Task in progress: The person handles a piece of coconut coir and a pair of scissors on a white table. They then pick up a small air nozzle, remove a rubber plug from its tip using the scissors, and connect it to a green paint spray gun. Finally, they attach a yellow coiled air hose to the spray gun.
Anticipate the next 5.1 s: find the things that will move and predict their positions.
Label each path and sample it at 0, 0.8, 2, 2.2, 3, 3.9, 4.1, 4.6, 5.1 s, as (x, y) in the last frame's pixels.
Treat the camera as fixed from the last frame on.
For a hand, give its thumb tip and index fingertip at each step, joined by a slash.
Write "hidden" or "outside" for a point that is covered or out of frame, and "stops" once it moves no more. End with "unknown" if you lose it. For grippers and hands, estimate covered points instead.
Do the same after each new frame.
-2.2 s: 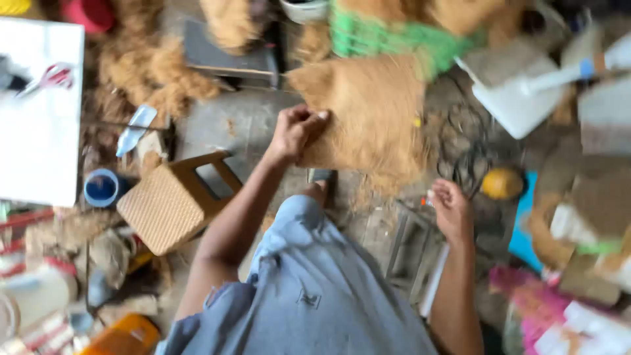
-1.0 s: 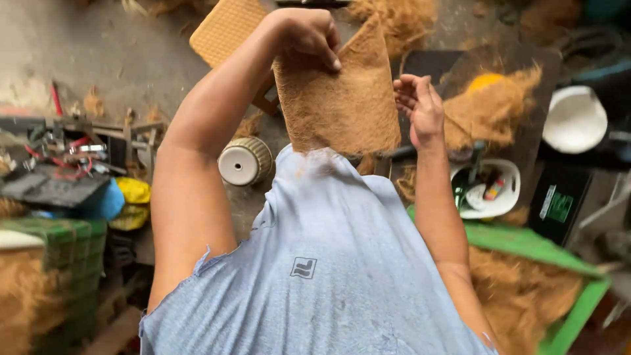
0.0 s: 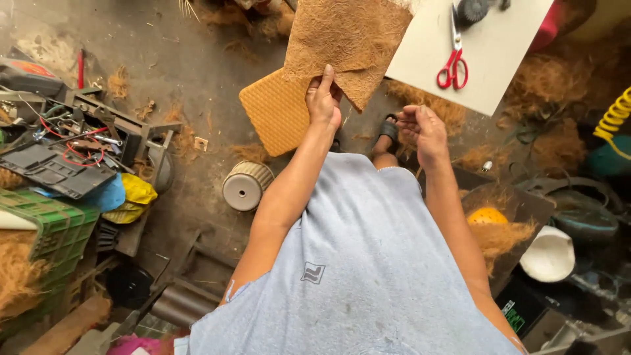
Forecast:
brown coconut coir sheet: (345, 41) outside outside outside outside outside stops
red-handled scissors: (456, 54) (456, 54) (456, 54) (456, 52) (424, 8) (391, 2) stops
left hand: (329, 68)/(328, 80) outside/(418, 3) (381, 14)/(379, 21) (377, 25)/(375, 31) (375, 12)/(370, 22) outside outside outside outside
right hand: (421, 106)/(406, 110) (548, 3)/(528, 11) (494, 24)/(494, 19) (464, 40)/(472, 33) (421, 2)/outside outside outside outside outside

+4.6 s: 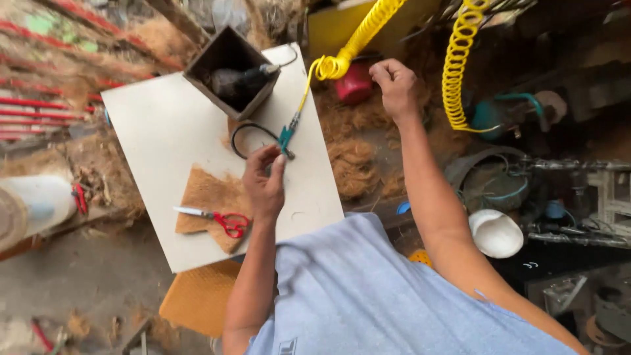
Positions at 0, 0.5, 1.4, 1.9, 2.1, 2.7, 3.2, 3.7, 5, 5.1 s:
teal air gun with gauge and black hose: (284, 140) (274, 157) (285, 166) (257, 188) (253, 201) (227, 219) (211, 240) (252, 228) (328, 204) (328, 203)
yellow coiled air hose with metal coupler: (355, 44) (335, 63) (366, 88) (359, 105) (350, 114) (348, 104) (340, 83) (350, 76) (361, 148) (361, 149)
left hand: (280, 157)/(273, 147) (291, 181)/(284, 175) (297, 187)/(275, 179) (298, 191)/(286, 186) (289, 209)/(281, 202) (258, 216)/(244, 219) (208, 249)/(206, 234) (250, 230)/(239, 218) (341, 189)/(334, 179) (342, 188)/(336, 178)
right hand: (376, 69)/(372, 74) (294, 128)/(281, 124) (320, 158)/(308, 146) (309, 190)/(299, 179) (300, 202)/(294, 193) (288, 195)/(287, 186) (285, 159)/(283, 154) (310, 168)/(293, 143) (372, 187)/(376, 179) (369, 188)/(376, 180)

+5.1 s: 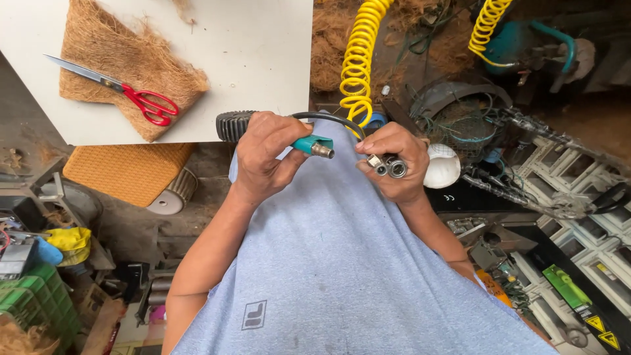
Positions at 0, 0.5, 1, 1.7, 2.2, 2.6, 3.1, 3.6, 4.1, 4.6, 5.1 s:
teal air gun with gauge and black hose: (291, 136) (297, 132) (295, 132) (294, 129) (236, 134) (197, 182) (130, 197) (143, 219) (194, 194) (181, 185) (157, 174)
yellow coiled air hose with metal coupler: (358, 54) (371, 54) (350, 58) (355, 52) (354, 12) (371, 9) (309, 62) (307, 62) (278, 100) (230, 135) (142, 194)
left hand: (317, 147)/(312, 131) (323, 143)/(320, 126) (327, 146)/(324, 129) (326, 142)/(322, 127) (260, 130)/(250, 118) (191, 167)/(188, 161) (73, 195)/(82, 181) (153, 219)/(147, 210) (199, 193)/(198, 189) (205, 176)/(198, 175) (205, 158)/(192, 142)
right hand: (354, 162)/(367, 152) (351, 159)/(364, 151) (337, 163)/(353, 156) (338, 156)/(354, 148) (326, 88)/(333, 81) (298, 95)/(303, 83) (252, 117)/(252, 112) (247, 88)/(239, 88) (232, 131)/(235, 131) (214, 198)/(217, 200) (169, 246)/(181, 233)

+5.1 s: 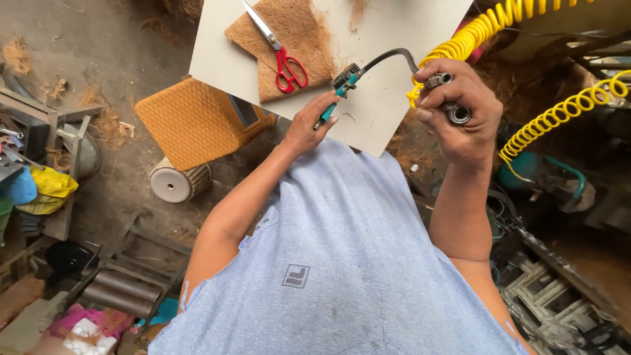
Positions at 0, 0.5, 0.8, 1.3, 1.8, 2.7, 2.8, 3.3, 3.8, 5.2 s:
teal air gun with gauge and black hose: (342, 91) (343, 89) (362, 63) (352, 78) (357, 72) (361, 72) (362, 72) (363, 72) (362, 74) (370, 72)
yellow coiled air hose with metal coupler: (471, 37) (479, 53) (478, 42) (478, 45) (475, 55) (496, 57) (495, 58) (500, 57) (491, 59) (484, 57)
left hand: (336, 118)/(339, 98) (322, 127)/(324, 93) (355, 109)/(356, 78) (404, 103)/(406, 96) (408, 111)/(415, 104) (424, 120)/(428, 111) (424, 119)/(428, 110) (426, 120)/(428, 111) (427, 122)/(430, 115) (412, 111)/(424, 107)
right hand: (416, 109)/(426, 104) (412, 114)/(422, 110) (411, 115)/(420, 111) (400, 126)/(408, 126) (438, 113)/(446, 113) (445, 115)/(455, 117) (446, 115)/(454, 117) (448, 112)/(458, 115) (449, 122)/(458, 122) (435, 115)/(435, 104)

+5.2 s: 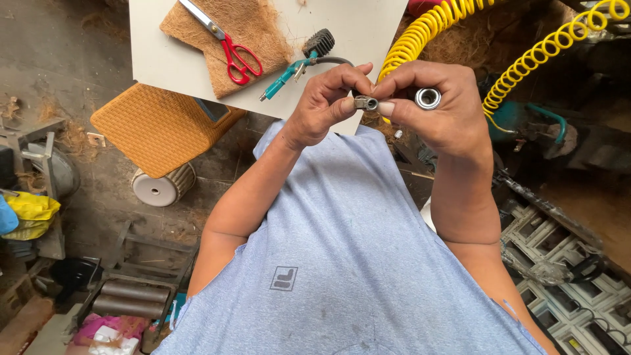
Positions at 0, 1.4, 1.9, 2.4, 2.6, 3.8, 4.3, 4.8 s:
teal air gun with gauge and black hose: (301, 66) (315, 50) (297, 57) (288, 54) (286, 51) (257, 53) (310, 89) (286, 100)
yellow coiled air hose with metal coupler: (419, 35) outside outside outside outside hidden hidden hidden
left hand: (353, 104)/(369, 94) (322, 82)/(345, 76) (299, 81)/(328, 74) (287, 87)/(314, 81) (280, 90)/(310, 84) (302, 92)/(333, 94) (335, 133)/(358, 151) (326, 156)/(342, 174)
right hand: (377, 105)/(377, 92) outside unknown

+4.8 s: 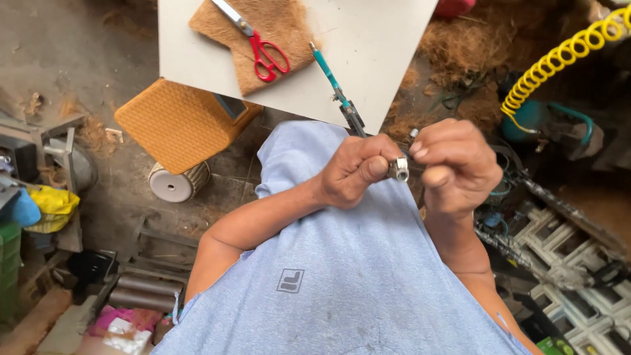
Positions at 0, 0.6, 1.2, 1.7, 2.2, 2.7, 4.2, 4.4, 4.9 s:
red-handled scissors: (253, 37) (253, 37) (244, 36) (214, 15) (143, 226) (173, 249) (88, 331) (116, 311) (207, 221)
teal air gun with gauge and black hose: (343, 101) (190, 154) (110, 168) (114, 173) (129, 147) (147, 155) (196, 136) (192, 136) (181, 128)
left hand: (385, 157)/(394, 175) (196, 262)/(240, 252) (142, 242)/(177, 227) (149, 200)/(179, 184) (176, 186)/(205, 167) (194, 180)/(219, 161) (220, 161)/(232, 177) (216, 161)/(231, 178) (205, 159)/(232, 152)
right hand: (426, 179)/(417, 159) (271, 38)/(266, 28) (265, 27)/(237, 30) (223, 13)/(215, 6) (211, 192)/(241, 175) (220, 208)/(242, 199) (158, 303)/(199, 246) (176, 289)/(218, 241) (264, 181)/(290, 161)

